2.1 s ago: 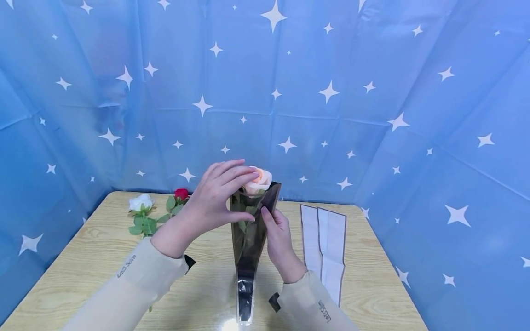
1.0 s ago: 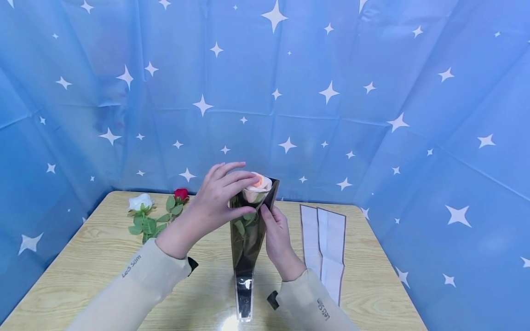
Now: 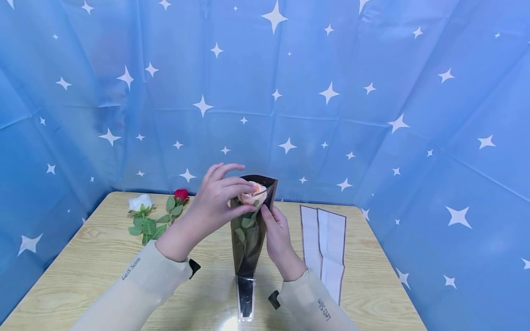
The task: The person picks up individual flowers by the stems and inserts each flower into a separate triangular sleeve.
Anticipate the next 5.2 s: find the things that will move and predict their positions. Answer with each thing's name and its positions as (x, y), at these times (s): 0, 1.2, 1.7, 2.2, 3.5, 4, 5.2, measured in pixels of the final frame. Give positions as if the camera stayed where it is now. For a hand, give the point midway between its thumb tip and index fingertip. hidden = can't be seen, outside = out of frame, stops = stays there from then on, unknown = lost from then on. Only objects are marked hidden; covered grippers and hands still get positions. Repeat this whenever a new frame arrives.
peach rose: (250, 212) (255, 211) (250, 209) (248, 205) (267, 179) (267, 199) (267, 222)
black triangular sleeve: (248, 245) (251, 242) (246, 241) (238, 239) (258, 220) (253, 243) (256, 260)
left hand: (262, 199) (248, 209) (240, 211) (235, 203) (248, 261) (242, 272) (251, 286)
right hand: (266, 201) (275, 199) (274, 201) (272, 207) (290, 178) (287, 198) (287, 225)

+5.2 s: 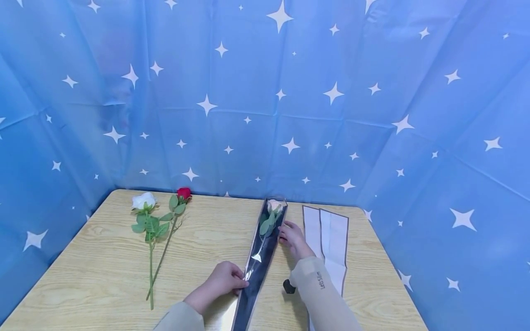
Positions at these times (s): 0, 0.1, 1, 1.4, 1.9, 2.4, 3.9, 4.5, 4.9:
red rose: (171, 234) (171, 234) (171, 234) (171, 234) (171, 234) (171, 234) (178, 223) (176, 213) (177, 207)
left hand: (253, 285) (254, 284) (258, 282) (252, 278) (206, 251) (173, 246) (172, 239) (176, 231) (178, 228)
right hand: (289, 225) (289, 225) (288, 224) (291, 223) (310, 237) (348, 245) (345, 256) (350, 252) unknown

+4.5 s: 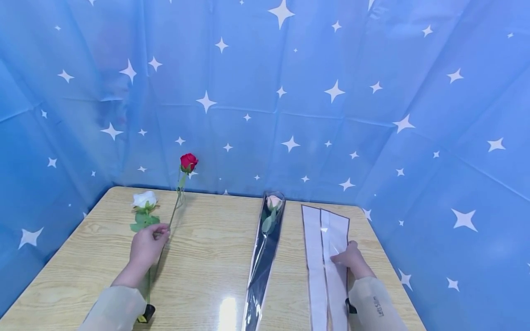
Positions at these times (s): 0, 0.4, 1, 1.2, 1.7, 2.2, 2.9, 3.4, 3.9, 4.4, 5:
red rose: (175, 211) (176, 205) (177, 203) (181, 202) (184, 201) (192, 195) (206, 168) (195, 153) (176, 145) (172, 143) (184, 142)
white triangular sleeve: (334, 257) (334, 256) (335, 255) (328, 250) (300, 221) (291, 242) (267, 244) (262, 251) (260, 253) (259, 255) (255, 254)
left hand: (174, 229) (177, 226) (181, 226) (184, 226) (188, 225) (196, 220) (217, 209) (211, 197) (206, 186) (208, 184) (217, 187)

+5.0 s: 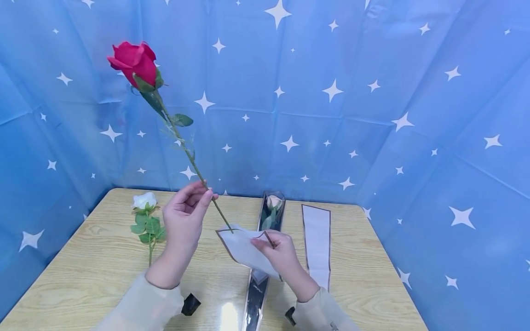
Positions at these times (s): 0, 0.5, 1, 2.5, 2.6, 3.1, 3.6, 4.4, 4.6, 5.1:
red rose: (181, 143) (199, 150) (209, 154) (216, 169) (218, 169) (224, 174) (226, 174) (232, 183) (233, 185) (234, 189)
white triangular sleeve: (253, 254) (251, 254) (248, 253) (243, 259) (244, 259) (244, 260) stops
left hand: (215, 188) (225, 194) (234, 199) (234, 196) (236, 198) (237, 195) (237, 199) (241, 202) stops
right hand: (260, 245) (257, 240) (255, 240) stops

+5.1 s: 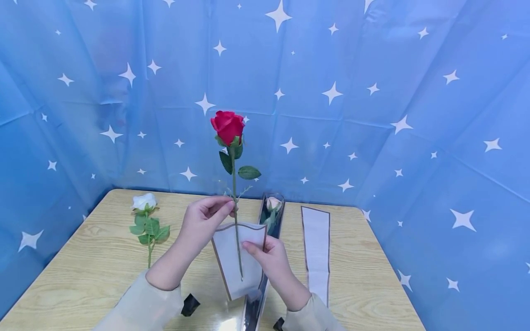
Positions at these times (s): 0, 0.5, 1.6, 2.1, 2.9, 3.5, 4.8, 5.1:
red rose: (234, 190) (230, 194) (237, 204) (231, 209) (231, 208) (237, 213) (241, 209) (241, 208)
left hand: (240, 205) (238, 203) (244, 212) (242, 215) (245, 211) (248, 218) (248, 213) (247, 213)

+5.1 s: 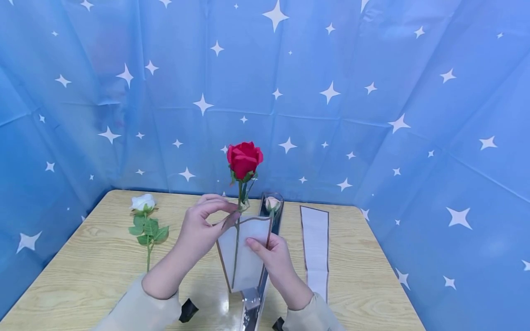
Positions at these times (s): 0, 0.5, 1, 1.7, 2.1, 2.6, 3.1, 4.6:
red rose: (239, 208) (239, 209) (237, 209) (234, 197) (239, 200) (239, 203) (238, 204) (237, 216)
left hand: (245, 213) (244, 210) (243, 208) (241, 197) stops

